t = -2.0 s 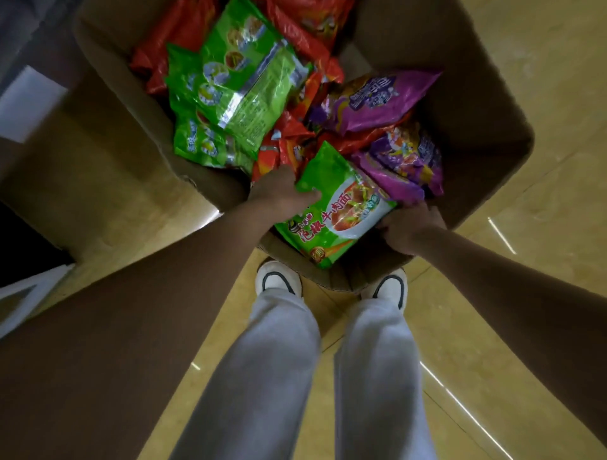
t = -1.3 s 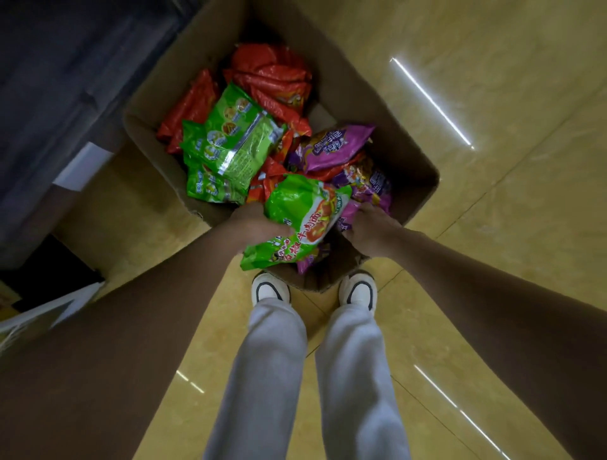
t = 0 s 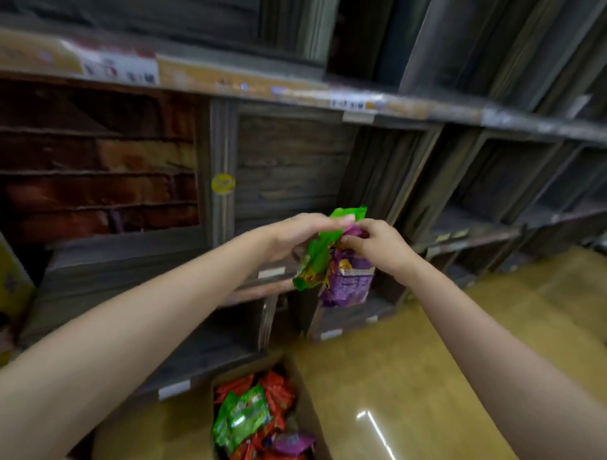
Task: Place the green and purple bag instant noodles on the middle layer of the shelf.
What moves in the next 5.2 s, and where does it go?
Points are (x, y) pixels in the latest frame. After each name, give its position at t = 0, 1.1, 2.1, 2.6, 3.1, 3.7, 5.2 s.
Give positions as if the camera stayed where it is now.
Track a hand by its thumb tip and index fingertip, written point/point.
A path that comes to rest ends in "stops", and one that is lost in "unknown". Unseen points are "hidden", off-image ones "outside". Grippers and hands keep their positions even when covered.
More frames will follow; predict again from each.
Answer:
green instant noodle bag: (322, 248) outside (414, 87) (423, 158) (431, 229) (371, 233) (498, 251)
purple instant noodle bag: (348, 273) outside (462, 98) (521, 185) (497, 246) (426, 268) (518, 329)
left hand: (357, 224)/(349, 236) outside (458, 120)/(407, 63) (402, 131)/(396, 146) (389, 220)/(395, 207) (336, 198)/(355, 195) (375, 186)/(373, 217)
right hand: (338, 239)/(338, 243) (273, 54)/outside (440, 106)/(446, 91) (552, 203)/(518, 193) (489, 274)/(481, 263) (455, 241)/(427, 267) (508, 283)/(510, 261)

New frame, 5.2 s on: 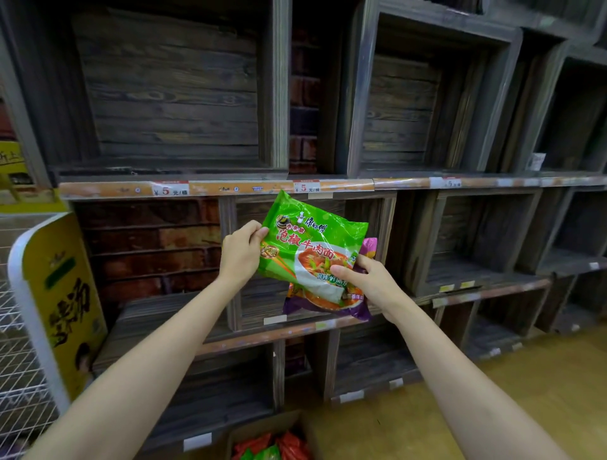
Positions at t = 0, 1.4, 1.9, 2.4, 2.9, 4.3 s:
green instant noodle bag: (311, 248) (295, 286) (256, 316) (19, 326) outside outside
purple instant noodle bag: (341, 294) (354, 298) (320, 291) (182, 314) (91, 333) outside
left hand: (263, 226)/(263, 241) (280, 291)/(279, 282) (241, 327)/(245, 321) outside/(29, 328) outside outside
right hand: (329, 267)/(332, 257) (337, 288)/(338, 303) (299, 302)/(299, 316) (176, 318)/(201, 260) outside outside

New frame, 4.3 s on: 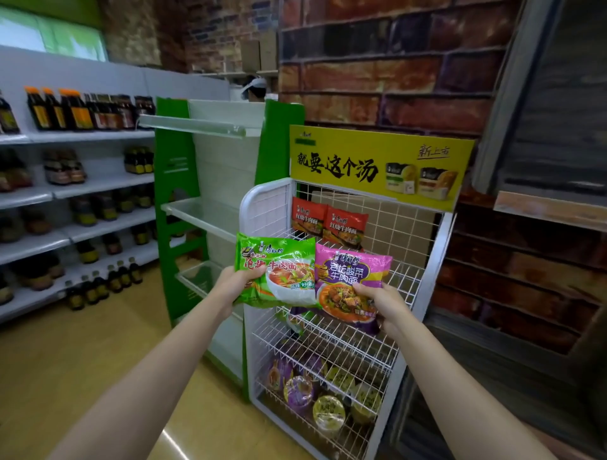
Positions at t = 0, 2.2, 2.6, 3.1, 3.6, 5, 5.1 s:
green instant noodle bag: (277, 271) (284, 282) (276, 292) (264, 323) (287, 335) (330, 324) (330, 324)
purple instant noodle bag: (349, 287) (335, 283) (331, 288) stops
left hand: (269, 272)/(266, 271) (278, 285)/(282, 284) (272, 294)/(277, 294) (260, 329)/(266, 328) (283, 340)/(284, 335) (321, 372)/(323, 372) (328, 384)/(330, 385)
right hand: (350, 285)/(353, 284) (330, 283)/(344, 287) (301, 283)/(298, 284) (276, 327)/(280, 322) (303, 349)/(305, 349) (328, 369)/(338, 369) (333, 382)/(341, 382)

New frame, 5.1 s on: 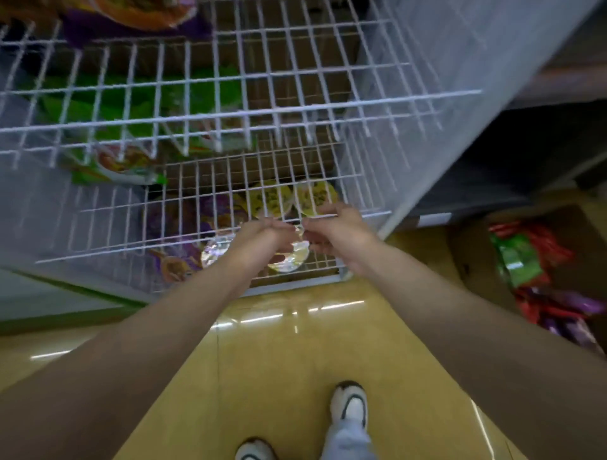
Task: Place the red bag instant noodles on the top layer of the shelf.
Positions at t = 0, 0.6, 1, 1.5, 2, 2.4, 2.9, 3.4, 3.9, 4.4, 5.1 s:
red instant noodle bag: hidden (532, 299) (532, 299) (532, 299) (532, 299) (561, 292) outside outside hidden hidden hidden
red instant noodle bag: hidden (541, 310) (541, 310) (541, 310) (541, 310) (563, 308) outside outside hidden hidden hidden
left hand: (294, 234)/(299, 231) (550, 278)/(556, 279) outside (569, 287)/(576, 289) (526, 312)/(518, 310) (568, 315)/(561, 317) outside unknown
right hand: (299, 222)/(310, 209) (588, 283)/(591, 279) outside (602, 306)/(603, 306) (522, 325)/(509, 328) (584, 308)/(561, 326) outside unknown

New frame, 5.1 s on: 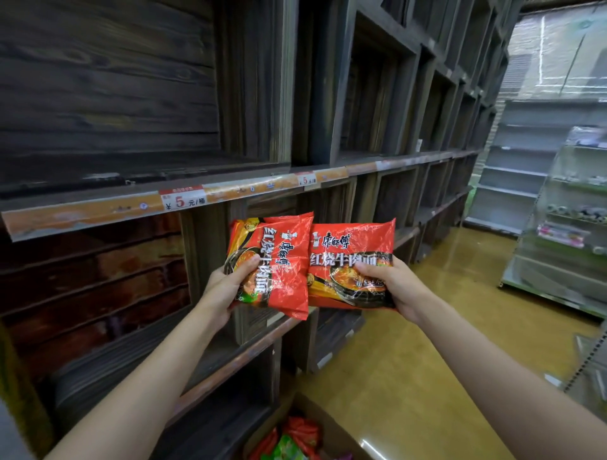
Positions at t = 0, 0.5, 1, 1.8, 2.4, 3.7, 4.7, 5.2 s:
red instant noodle bag: (271, 264) (309, 266) (355, 251) (390, 293) (343, 291) hidden hidden hidden
red instant noodle bag: (351, 265) (421, 271) (438, 271) (470, 295) (429, 298) outside outside outside
left hand: (262, 259)/(258, 259) (294, 252)/(292, 262) (381, 272)/(384, 271) (422, 300)/(421, 300) (390, 316)/(341, 298) unknown
right hand: (350, 267)/(352, 255) (435, 270)/(424, 265) (460, 267)/(437, 266) (497, 278)/(469, 272) (447, 285)/(426, 282) outside outside outside

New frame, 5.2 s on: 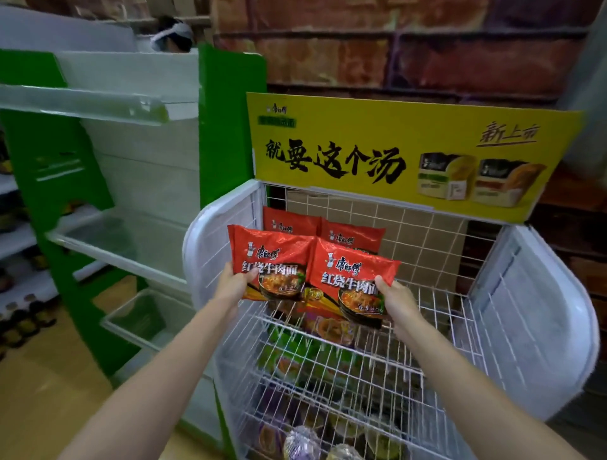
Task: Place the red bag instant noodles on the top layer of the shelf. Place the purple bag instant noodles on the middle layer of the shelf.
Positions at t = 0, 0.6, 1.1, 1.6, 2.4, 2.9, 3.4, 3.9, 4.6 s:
red instant noodle bag: (271, 264) (291, 251) (284, 245) (284, 245) hidden hidden hidden hidden hidden
red instant noodle bag: (351, 283) (345, 260) (347, 262) (347, 262) hidden hidden hidden hidden hidden
left hand: (259, 272)/(250, 261) (278, 251)/(276, 247) (319, 259)/(301, 246) (539, 407)/(559, 424) outside outside outside outside outside
right hand: (377, 274)/(368, 278) (359, 253)/(360, 256) (365, 269)/(385, 267) (552, 410)/(540, 408) outside outside outside outside outside

